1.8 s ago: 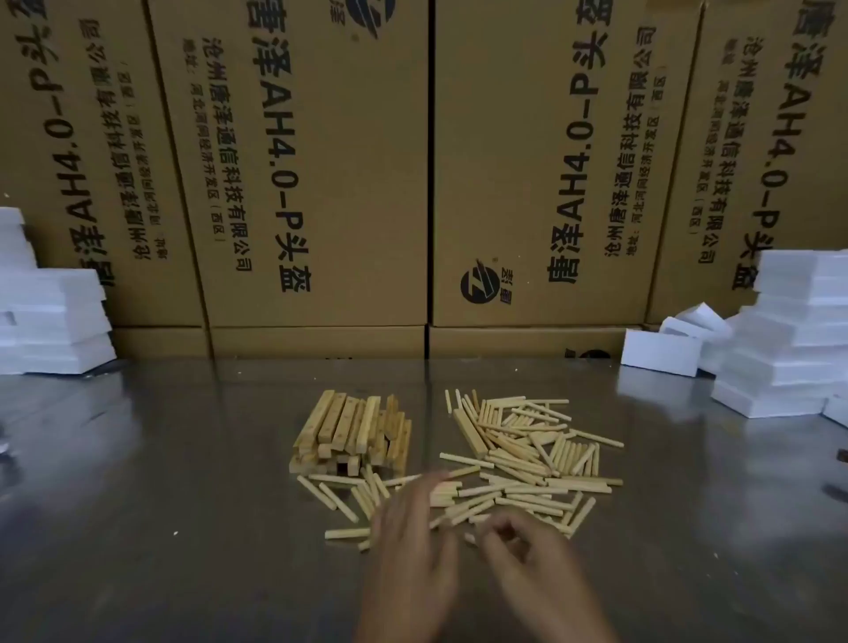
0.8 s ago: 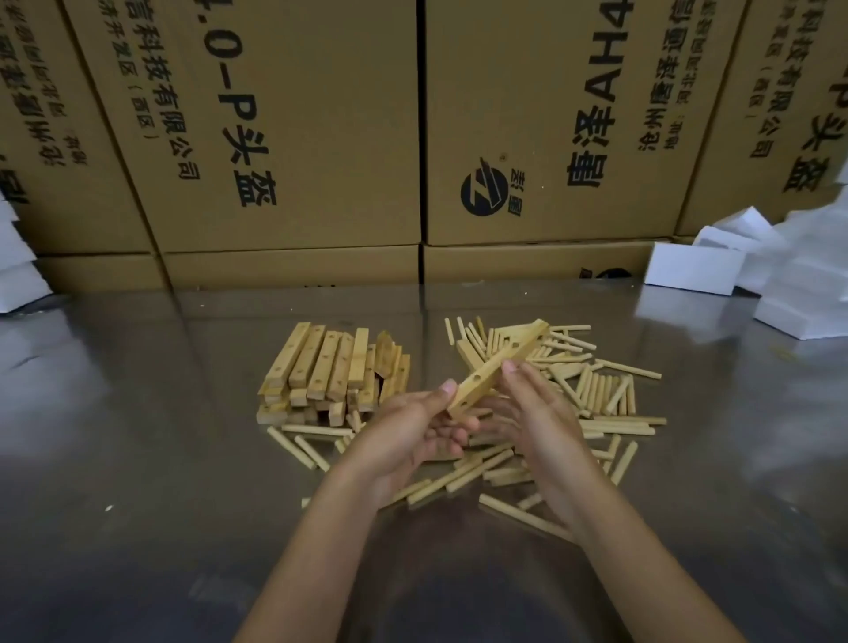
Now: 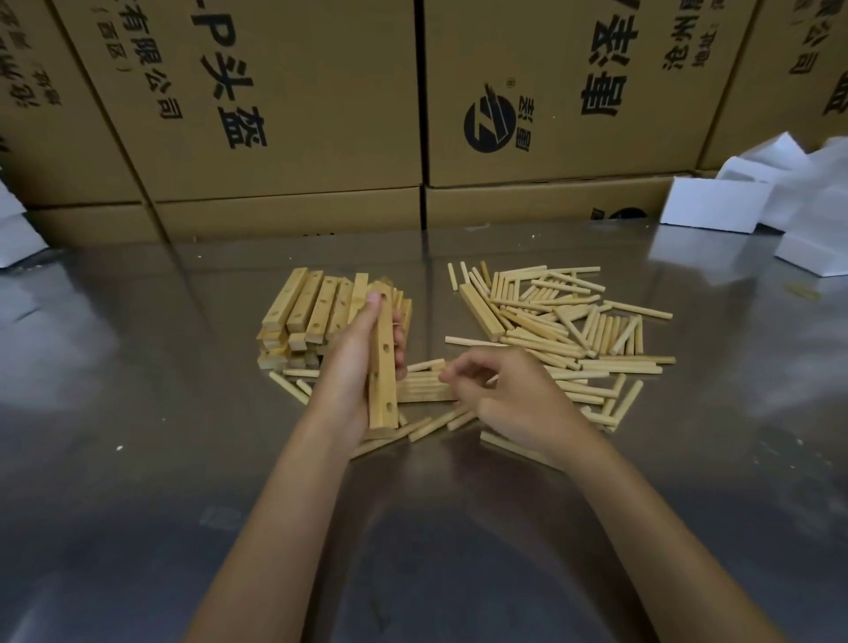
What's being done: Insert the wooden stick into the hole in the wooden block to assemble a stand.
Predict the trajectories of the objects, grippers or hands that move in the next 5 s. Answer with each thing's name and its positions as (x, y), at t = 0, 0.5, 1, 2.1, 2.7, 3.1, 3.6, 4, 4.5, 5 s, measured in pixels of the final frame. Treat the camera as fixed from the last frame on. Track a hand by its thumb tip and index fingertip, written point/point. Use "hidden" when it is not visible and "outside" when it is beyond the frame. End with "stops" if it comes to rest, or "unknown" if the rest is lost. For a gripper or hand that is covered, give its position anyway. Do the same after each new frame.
wooden block with three holes: (382, 358) (366, 358) (379, 369) (416, 375) (361, 369) (352, 366) (377, 365) (392, 367) stops
round wooden stick: (464, 419) (441, 424) (468, 342) (488, 337) (413, 300) (396, 293) (433, 302) (451, 308) (457, 312) (464, 318)
darker round wooden stick: (435, 424) (435, 424) (435, 424) (435, 424) (435, 424) (402, 451) (423, 357) (433, 357) (438, 362) (437, 366)
left hand: (378, 292)/(408, 320) (366, 299)/(396, 315) (387, 310)/(416, 318) (439, 323)/(461, 318) (364, 308)/(382, 316) (350, 311)/(374, 326) (388, 310)/(401, 330) (401, 312)/(414, 316) (407, 314)/(417, 313) (420, 310)/(416, 293)
right hand: (451, 380)/(439, 382) (424, 428)/(427, 408) (470, 346)/(461, 342) (481, 331)/(468, 328) (465, 343)/(471, 334) (409, 445)/(403, 440) (440, 366)/(426, 356) (437, 365)/(426, 354) (444, 364)/(431, 360) (441, 362)/(431, 370)

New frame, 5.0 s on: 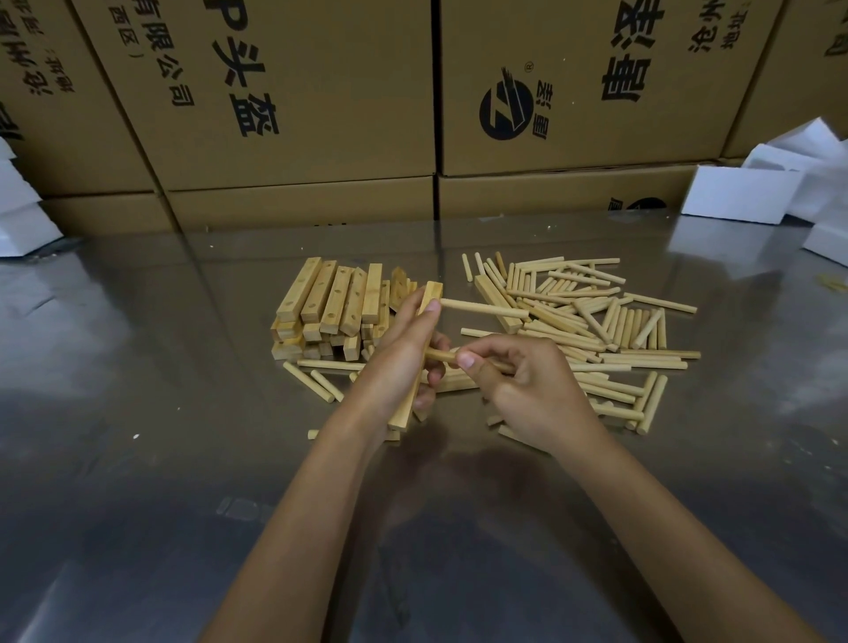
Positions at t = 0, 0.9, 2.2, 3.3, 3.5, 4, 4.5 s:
wooden block with three holes: (417, 358) (377, 351) (382, 341) stops
round wooden stick: (484, 309) (419, 278) (430, 281) (408, 263) (417, 271) (414, 264) (403, 264)
darker round wooden stick: (458, 358) (425, 319) (437, 329) (426, 309) (432, 320) (431, 314) (426, 306)
round wooden stick: hidden (445, 393) (430, 384) (445, 364) (448, 367) (448, 366) (453, 351)
left hand: (439, 301)/(433, 283) (385, 302)/(400, 307) (392, 292)/(388, 274) (364, 289)/(372, 276) (373, 292)/(369, 271) (368, 284)/(365, 260) (359, 288)/(357, 269)
right hand: (460, 354)/(450, 362) (449, 395)/(442, 385) (439, 387)/(433, 387) (443, 361)/(439, 361) (444, 363)/(440, 364) (444, 362)/(441, 362) (406, 379)/(415, 371)

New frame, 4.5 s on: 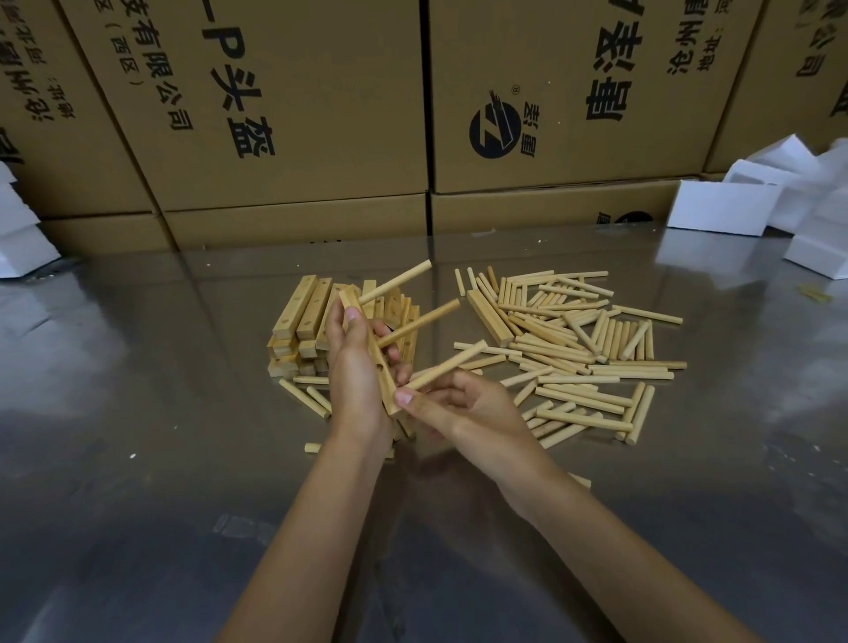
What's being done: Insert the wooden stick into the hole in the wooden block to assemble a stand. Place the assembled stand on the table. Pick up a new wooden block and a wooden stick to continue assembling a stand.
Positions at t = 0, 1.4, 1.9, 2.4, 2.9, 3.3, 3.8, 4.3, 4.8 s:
wooden block with three holes: (375, 351) (637, 319) (640, 309) (639, 301) stops
wooden block with three holes: hidden (393, 305) (393, 305) (393, 305) (393, 305) (390, 304) (404, 318) (438, 335) (437, 334)
round wooden stick: (396, 281) (620, 267) (631, 258) stops
darker round wooden stick: (419, 322) (645, 284) (646, 274) stops
round wooden stick: (445, 366) (669, 304) (661, 292) stops
left hand: (353, 306)/(350, 288) (483, 373)/(495, 350) (465, 370)/(477, 345) (427, 351)/(437, 326) (321, 341)/(306, 315) (315, 339)/(301, 309) (405, 307)/(388, 297) (426, 323)/(428, 303) (426, 321)/(435, 304)
right hand: (398, 395)/(408, 386) (656, 334)/(659, 336) (644, 318)/(652, 332) (661, 310)/(667, 314) (410, 313)/(415, 315) (382, 309)/(405, 331) (417, 332)/(432, 370) (543, 320)/(535, 319) (511, 306)/(514, 305)

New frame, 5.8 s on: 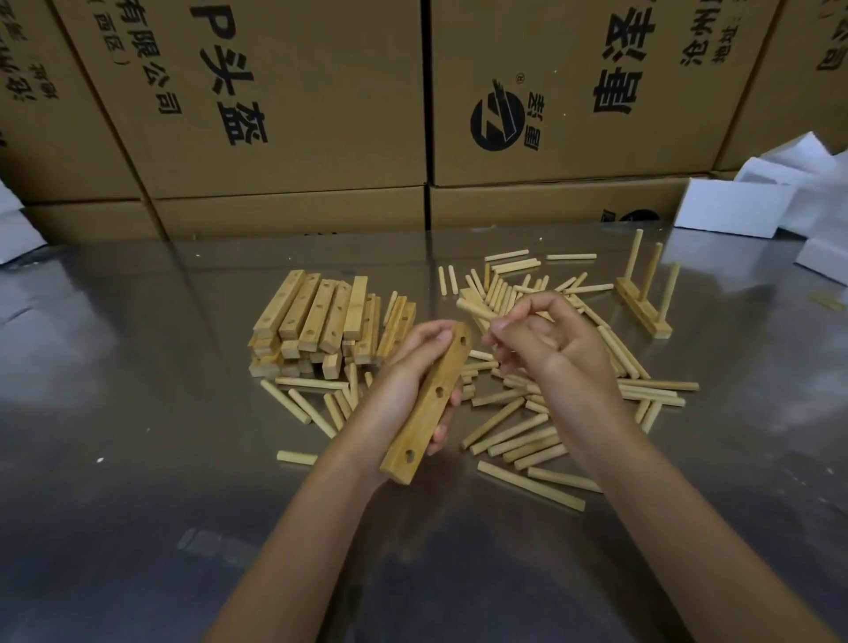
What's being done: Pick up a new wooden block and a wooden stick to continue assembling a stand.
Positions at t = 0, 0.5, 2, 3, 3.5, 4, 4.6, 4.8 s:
wooden block with three holes: (427, 402) (416, 404) (418, 407) (410, 378) (426, 391) (375, 371) stops
round wooden stick: (488, 316) (483, 350) (486, 350) (471, 315) (490, 331) (420, 305) (414, 297) (412, 295)
pale round wooden stick: hidden hidden hidden (438, 375) (448, 385) (425, 353) (421, 340) (422, 337)
left hand: (448, 331)/(465, 325) (436, 328)/(450, 323) (431, 332)/(443, 326) (418, 326)/(423, 324) (436, 339)/(437, 330) (372, 325)/(376, 320) (369, 326)/(385, 331) (370, 326)/(384, 328)
right hand: (494, 325)/(504, 323) (481, 358)/(465, 346) (524, 315)/(498, 327) (439, 384)/(429, 357) (451, 386)/(434, 382) (533, 354)/(512, 357) (478, 384)/(470, 379) (443, 384)/(438, 374)

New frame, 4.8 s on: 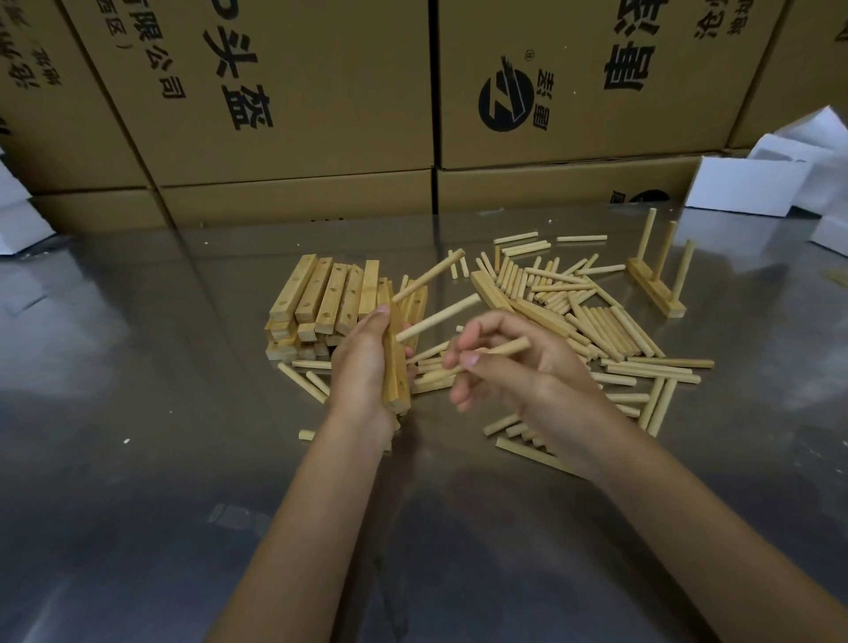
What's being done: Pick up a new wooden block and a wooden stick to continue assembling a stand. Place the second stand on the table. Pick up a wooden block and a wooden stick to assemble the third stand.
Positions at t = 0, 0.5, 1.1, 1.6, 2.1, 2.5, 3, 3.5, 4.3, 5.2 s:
wooden block with three holes: (394, 347) (404, 348) (407, 354) (402, 338) (439, 324) (659, 280) (667, 305) (676, 310) stops
wooden block with three holes: (331, 298) (331, 298) (331, 298) (331, 298) (331, 298) (331, 298) (331, 298) (338, 278) (358, 251) (429, 375)
round wooden stick: (428, 276) (443, 281) (446, 285) (436, 263) (433, 246) (631, 214) (646, 248) stops
pale round wooden stick: (439, 317) (453, 326) (452, 334) (447, 314) (464, 294) (666, 240) (668, 272) stops
round wooden stick: (488, 354) (466, 377) (462, 389) (465, 371) (504, 341) (703, 271) (694, 292) stops
left hand: (386, 307)/(400, 310) (398, 309)/(414, 314) (394, 310)/(395, 299) (383, 297)/(389, 287) (408, 307)/(406, 288) (434, 325)/(433, 311) (425, 329)/(436, 315) (369, 319)/(384, 294) (368, 278)/(345, 269) (418, 302)/(452, 321)
right hand: (465, 361)/(459, 352) (452, 374)/(427, 367) (452, 384)/(432, 391) (457, 364)/(452, 351) (445, 375)/(454, 387) (657, 309)/(663, 320) (660, 320)/(671, 336) (631, 318)/(631, 322) (507, 343)/(513, 360) (515, 380)/(501, 380)

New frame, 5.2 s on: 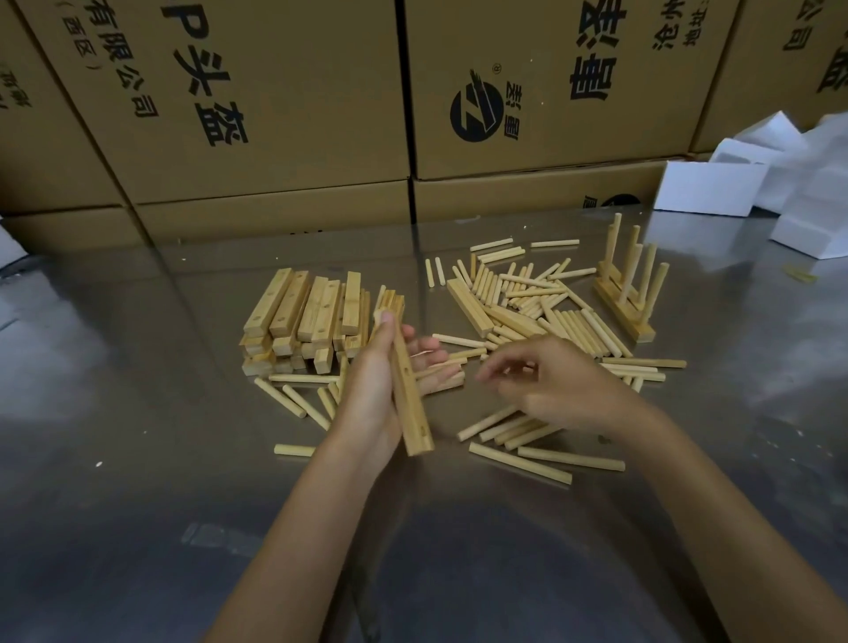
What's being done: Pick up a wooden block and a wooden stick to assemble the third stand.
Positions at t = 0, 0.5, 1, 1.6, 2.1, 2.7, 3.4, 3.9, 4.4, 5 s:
wooden block with three holes: (404, 384) (388, 385) (417, 408) (428, 403) (433, 406) (422, 409) (389, 390) (393, 384) stops
round wooden stick: (521, 463) (518, 467) (465, 348) (505, 361) (487, 368) (489, 370) (442, 333) (437, 327) (442, 330) (445, 331)
round wooden stick: (488, 423) (488, 423) (488, 423) (488, 423) (488, 423) (488, 423) (488, 423) (461, 414) (431, 382) (431, 381)
left hand: (388, 313)/(423, 330) (378, 315)/(408, 334) (438, 338)/(465, 338) (455, 338)/(471, 310) (463, 343)/(477, 307) (448, 342)/(464, 325) (393, 330)/(411, 327) (394, 325)/(417, 349) (403, 324)/(417, 347) (402, 323)/(423, 342)
right hand: (486, 386)/(471, 386) (478, 445)/(485, 436) (466, 347)/(468, 345) (469, 345)/(467, 355) (483, 341)/(467, 371) (470, 356)/(477, 367) (516, 365)/(500, 368) (471, 411)/(474, 403) (450, 378)/(441, 369) (452, 377)/(448, 374)

